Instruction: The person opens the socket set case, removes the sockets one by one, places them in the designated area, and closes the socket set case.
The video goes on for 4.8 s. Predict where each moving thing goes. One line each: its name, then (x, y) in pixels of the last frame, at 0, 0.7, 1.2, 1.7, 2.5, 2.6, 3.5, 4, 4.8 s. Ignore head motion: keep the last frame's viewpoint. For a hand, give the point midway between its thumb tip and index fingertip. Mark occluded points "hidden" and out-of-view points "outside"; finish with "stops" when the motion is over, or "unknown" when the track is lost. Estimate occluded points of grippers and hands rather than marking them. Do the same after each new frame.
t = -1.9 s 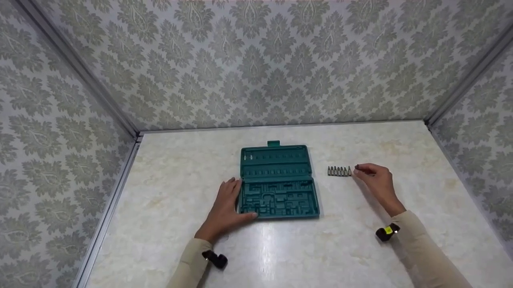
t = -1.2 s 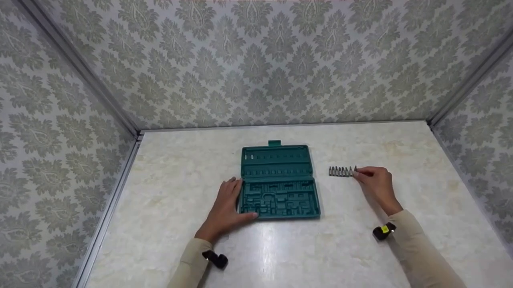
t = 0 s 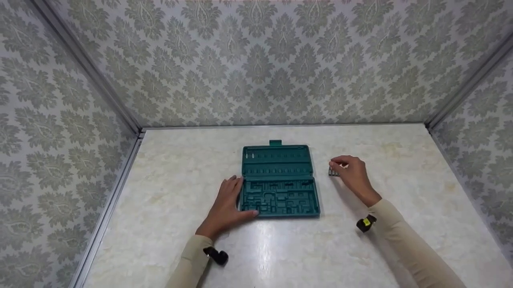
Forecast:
small metal bit socket: (252, 156) (252, 156) (252, 156) (252, 156) (252, 156) (252, 156) (253, 154) (254, 153) (272, 147)
right hand: (325, 160) (298, 160) (278, 159) (260, 159) (249, 155) (248, 155) (249, 153) (249, 153) (267, 149)

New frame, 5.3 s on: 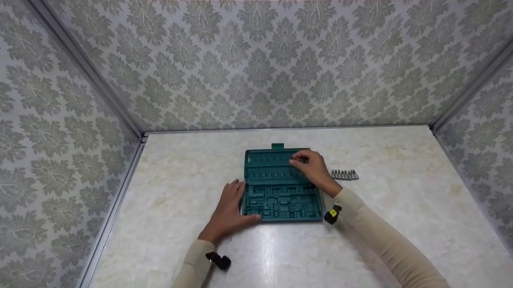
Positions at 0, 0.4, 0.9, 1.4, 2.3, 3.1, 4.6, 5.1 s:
small metal bit socket: (291, 158) (300, 162) (318, 164) (339, 165) (361, 172) stops
right hand: (286, 159) (294, 162) (313, 164) (333, 165) (355, 171) (354, 173) (305, 166) (290, 167)

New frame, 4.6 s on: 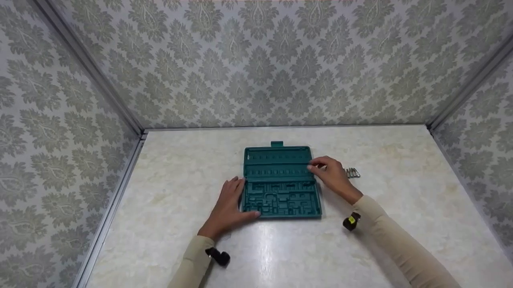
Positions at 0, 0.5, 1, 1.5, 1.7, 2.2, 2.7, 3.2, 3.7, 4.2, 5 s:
right hand: (304, 164) (289, 165) (275, 161) (259, 157) (254, 157) (246, 156) (244, 156) (244, 156) (244, 155) (244, 155) (244, 148)

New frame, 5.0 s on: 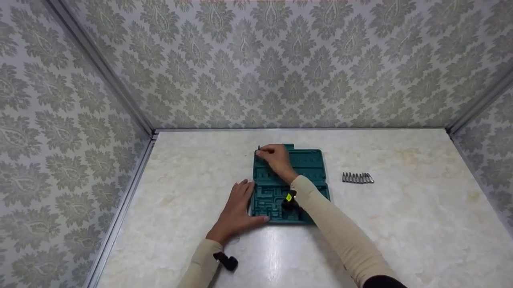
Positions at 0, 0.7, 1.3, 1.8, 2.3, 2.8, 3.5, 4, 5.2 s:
small metal bit socket: (259, 150) (290, 153) (306, 160) (323, 165) (344, 167) (366, 170) (378, 177) (376, 178) hidden
right hand: (254, 150) (283, 154) (300, 161) (316, 165) (338, 167) (359, 169) (372, 177) (370, 176) (343, 165)

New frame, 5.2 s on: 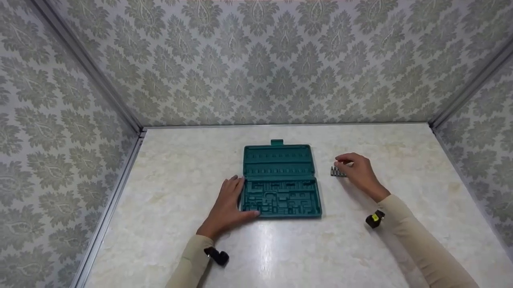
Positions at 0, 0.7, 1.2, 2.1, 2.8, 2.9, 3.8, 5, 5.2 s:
teal plastic socket set case: (281, 180) (281, 180) (281, 181) (281, 178) (280, 179) (281, 180) (281, 192) stops
left hand: (247, 192) (248, 192) (247, 193) (247, 193) (248, 193) (248, 193) (247, 193) (241, 185) (241, 182)
right hand: (331, 159) (307, 148) (302, 146) (307, 137) (312, 142) (313, 144) (317, 173) (314, 190) (314, 191)

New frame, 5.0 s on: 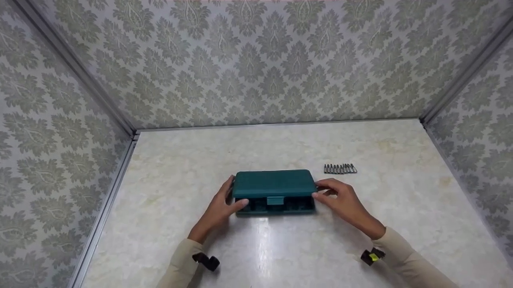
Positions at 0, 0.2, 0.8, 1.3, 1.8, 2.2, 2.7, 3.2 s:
right hand: (307, 188) (307, 189) (306, 193) (306, 196) (306, 200) (306, 200) (303, 197) (276, 202)

